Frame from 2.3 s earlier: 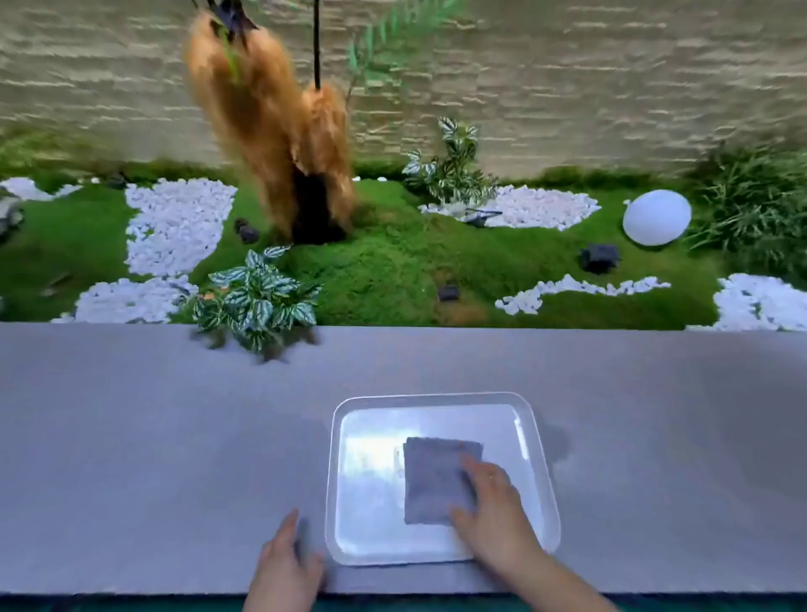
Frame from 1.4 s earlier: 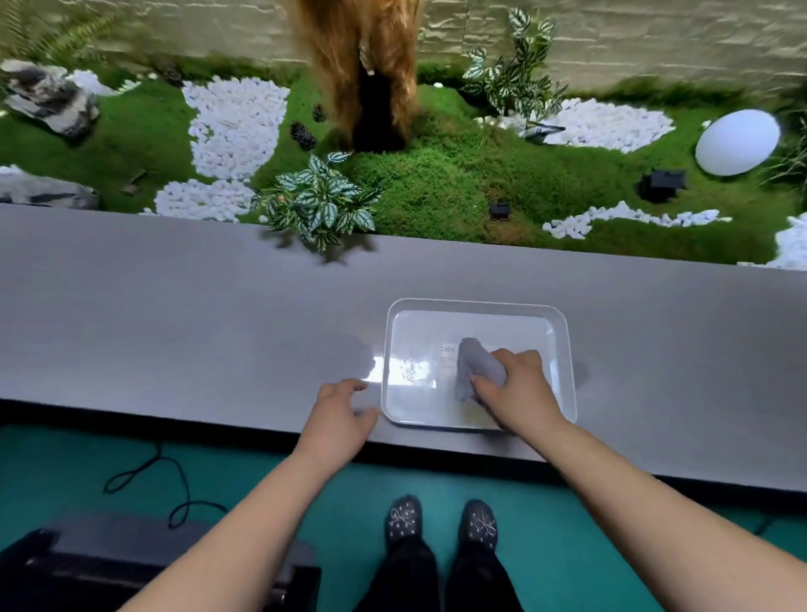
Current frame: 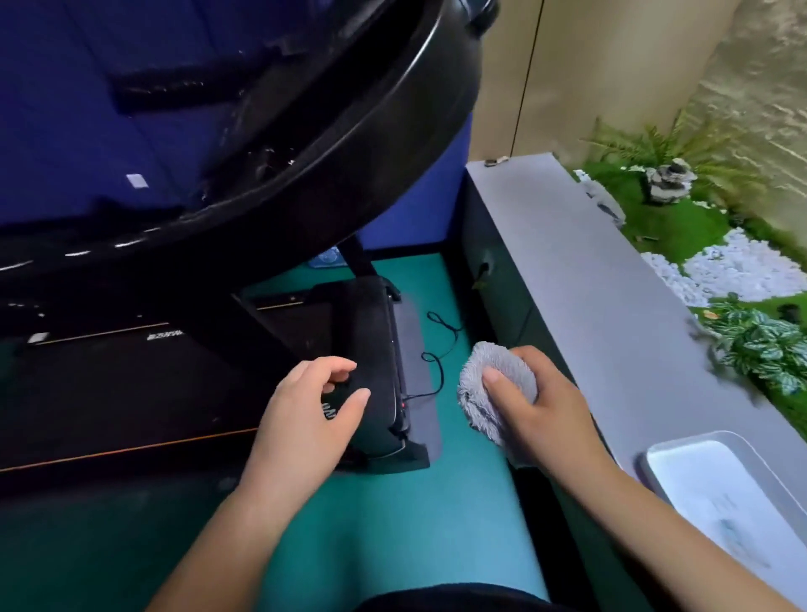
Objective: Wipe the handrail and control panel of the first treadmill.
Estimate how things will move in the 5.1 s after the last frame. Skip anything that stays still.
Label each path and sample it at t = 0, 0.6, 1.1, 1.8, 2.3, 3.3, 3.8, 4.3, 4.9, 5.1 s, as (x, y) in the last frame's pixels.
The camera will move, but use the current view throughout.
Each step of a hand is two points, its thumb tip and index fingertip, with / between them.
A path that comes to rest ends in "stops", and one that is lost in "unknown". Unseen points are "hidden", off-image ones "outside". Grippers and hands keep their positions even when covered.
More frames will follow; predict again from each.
grey cloth: (494, 391) (224, 362) (177, 210) (77, 259) (1, 271) outside outside outside outside outside
left hand: (364, 393)/(359, 365) (83, 316)/(57, 271) (71, 280)/(53, 239) outside outside outside outside outside outside outside
right hand: (487, 373)/(494, 377) (202, 345)/(218, 341) (174, 208)/(169, 176) (58, 244)/(72, 230) outside outside outside outside outside outside

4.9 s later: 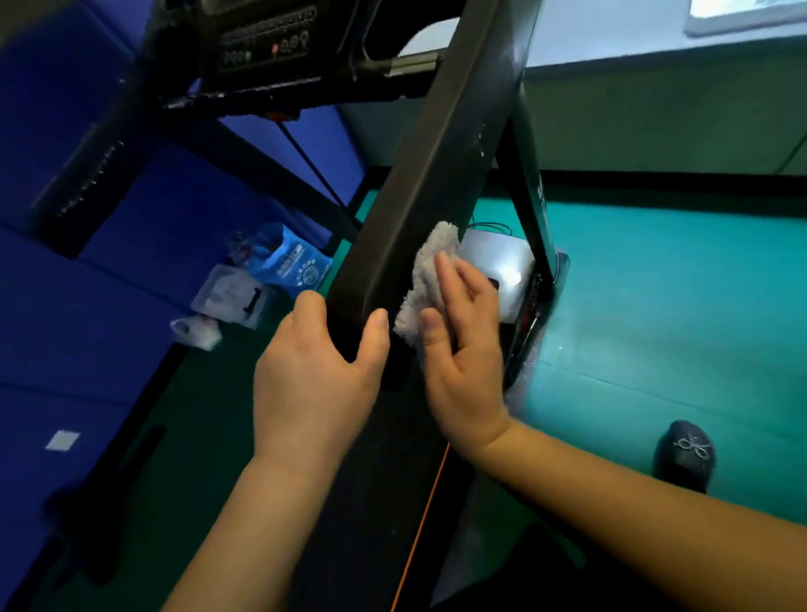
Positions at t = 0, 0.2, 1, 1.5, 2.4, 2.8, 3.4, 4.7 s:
grey cloth: (426, 280) (424, 271) (490, 156) (472, 73) (516, 15) (517, 58) (481, 5) outside
left hand: (383, 310)/(342, 325) (383, 316)/(344, 320) (388, 307)/(347, 324) (437, 206)/(394, 147) (439, 187)/(404, 132) (460, 134)/(420, 86) (480, 79)/(435, 63) (478, 78)/(438, 63)
right hand: (429, 306)/(446, 258) (407, 313)/(426, 263) (488, 156)/(499, 130) (467, 97)/(480, 49) (511, 33)/outside (521, 70)/(523, 33) outside/(462, 7) outside

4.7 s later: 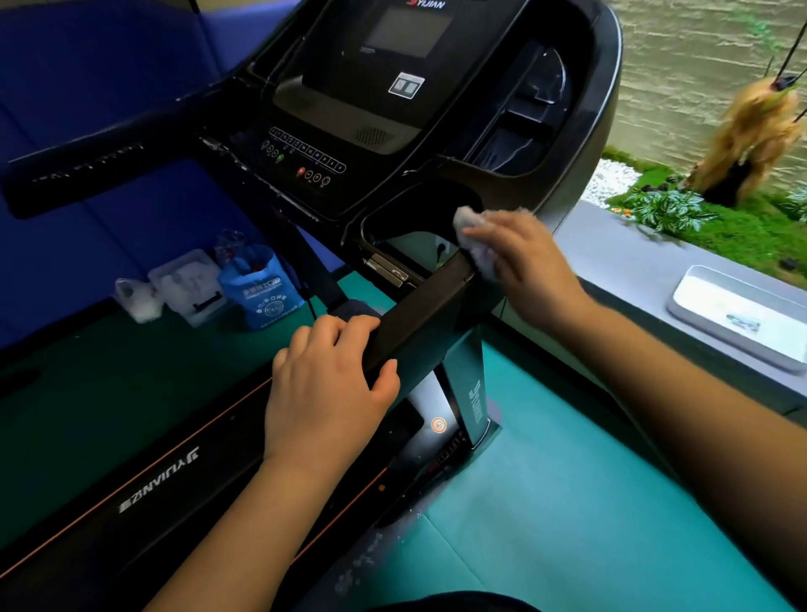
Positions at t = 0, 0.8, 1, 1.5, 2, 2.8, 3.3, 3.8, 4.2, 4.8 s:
grey cloth: (478, 242) (424, 289) (353, 354) (135, 522) outside (125, 515) (229, 477) (306, 409) (348, 361) (381, 386)
left hand: (391, 360)/(371, 322) (207, 455)/(207, 435) (119, 493)/(138, 507) (59, 529)/(98, 505) outside (127, 463)/(142, 446) (234, 449)/(259, 426) (307, 399)/(329, 383) (338, 353)/(359, 336) (376, 352)/(396, 359)
right hand: (492, 251)/(469, 237) (438, 297)/(419, 278) (365, 365)/(348, 341) (143, 550)/(134, 505) outside (202, 447)/(286, 422) (252, 426)/(299, 418) (260, 413)/(293, 406) stops

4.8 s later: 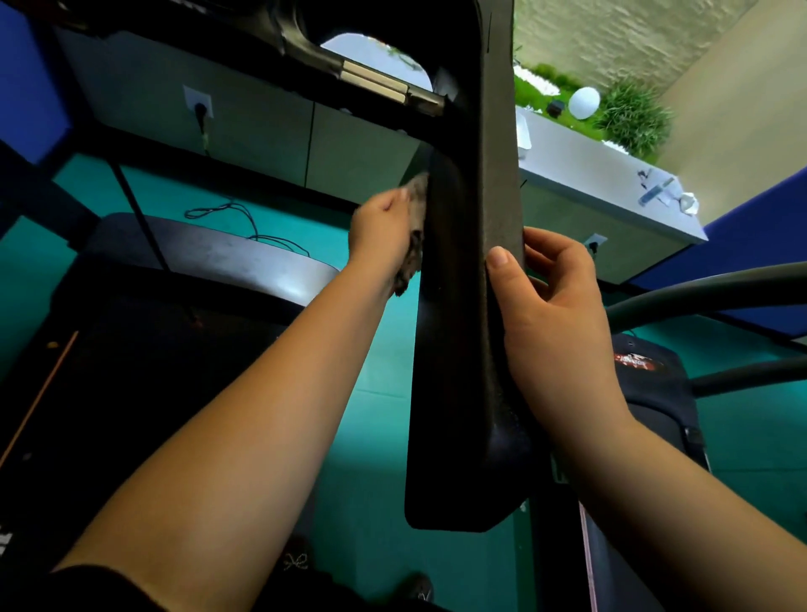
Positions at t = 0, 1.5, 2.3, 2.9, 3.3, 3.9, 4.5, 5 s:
grey cloth: (414, 230) (365, 554) (278, 27) (380, 105) (381, 103) (404, 117) (433, 126) outside
left hand: (402, 192)/(411, 197) (327, 532)/(362, 476) outside (361, 142)/(386, 69) (367, 131)/(382, 64) (380, 136)/(393, 86) (397, 139)/(417, 111) outside
right hand: (497, 246)/(516, 225) (494, 234)/(512, 226) (451, 211)/(522, 153) (449, 204)/(520, 151) (452, 200)/(524, 145) (454, 205)/(524, 151) stops

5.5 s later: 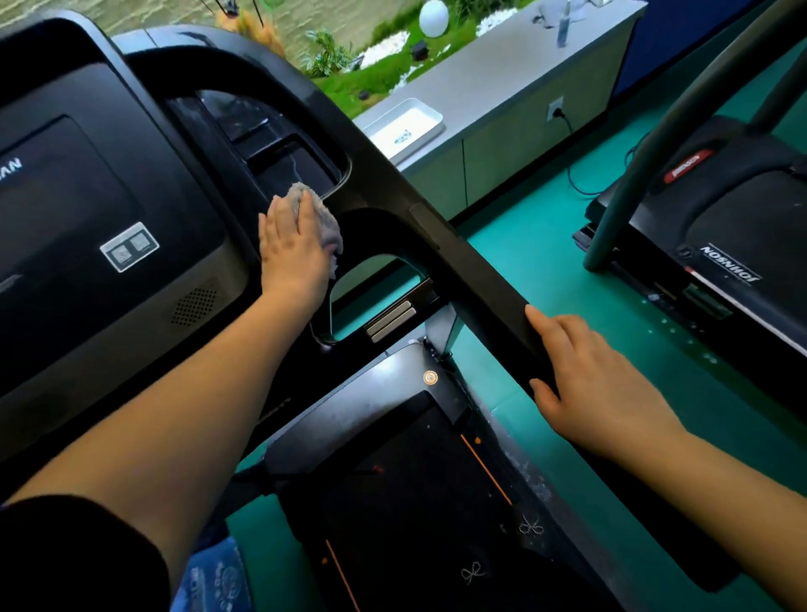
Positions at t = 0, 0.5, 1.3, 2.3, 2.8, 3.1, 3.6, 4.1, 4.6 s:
grey cloth: (318, 225) (359, 190) (403, 281) (353, 346) (298, 332) (283, 272) (199, 142) (176, 41) (316, 97)
left hand: (329, 243)/(299, 190) (357, 230)/(360, 163) (415, 284)/(400, 260) (340, 394)/(346, 339) (313, 348)/(271, 310) (293, 288)/(260, 245) (213, 161)/(175, 117) (171, 60)/(143, 8) (310, 122)/(324, 75)
right hand: (528, 384)/(532, 307) (530, 379)/(532, 304) (529, 379)/(531, 305) (531, 379)/(533, 304) (525, 376)/(532, 302) (490, 336)/(500, 270) (436, 270)/(456, 225) (431, 268)/(452, 225) (436, 273)/(456, 228)

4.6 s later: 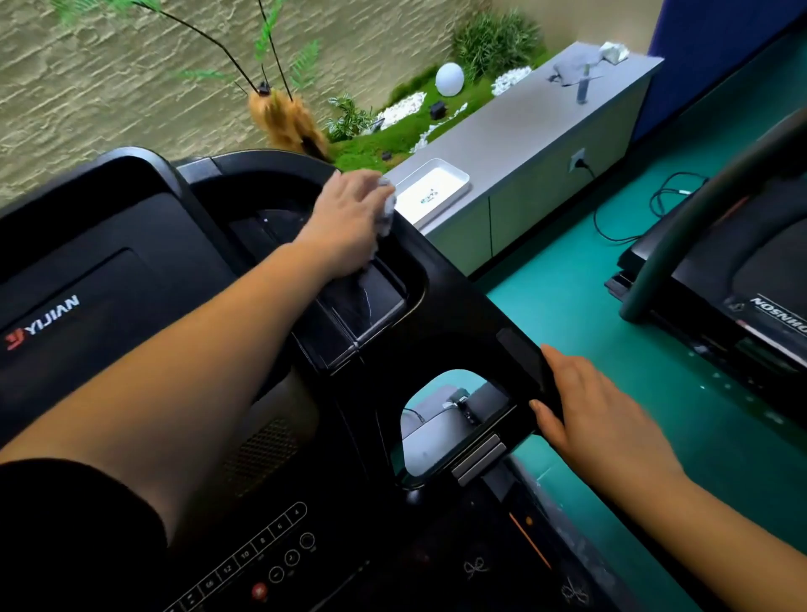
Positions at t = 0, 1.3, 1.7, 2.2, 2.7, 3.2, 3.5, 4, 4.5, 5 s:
grey cloth: (381, 209) hidden (297, 217) (281, 218) (278, 230) (341, 288) (366, 283) (381, 306) (392, 298) (385, 303)

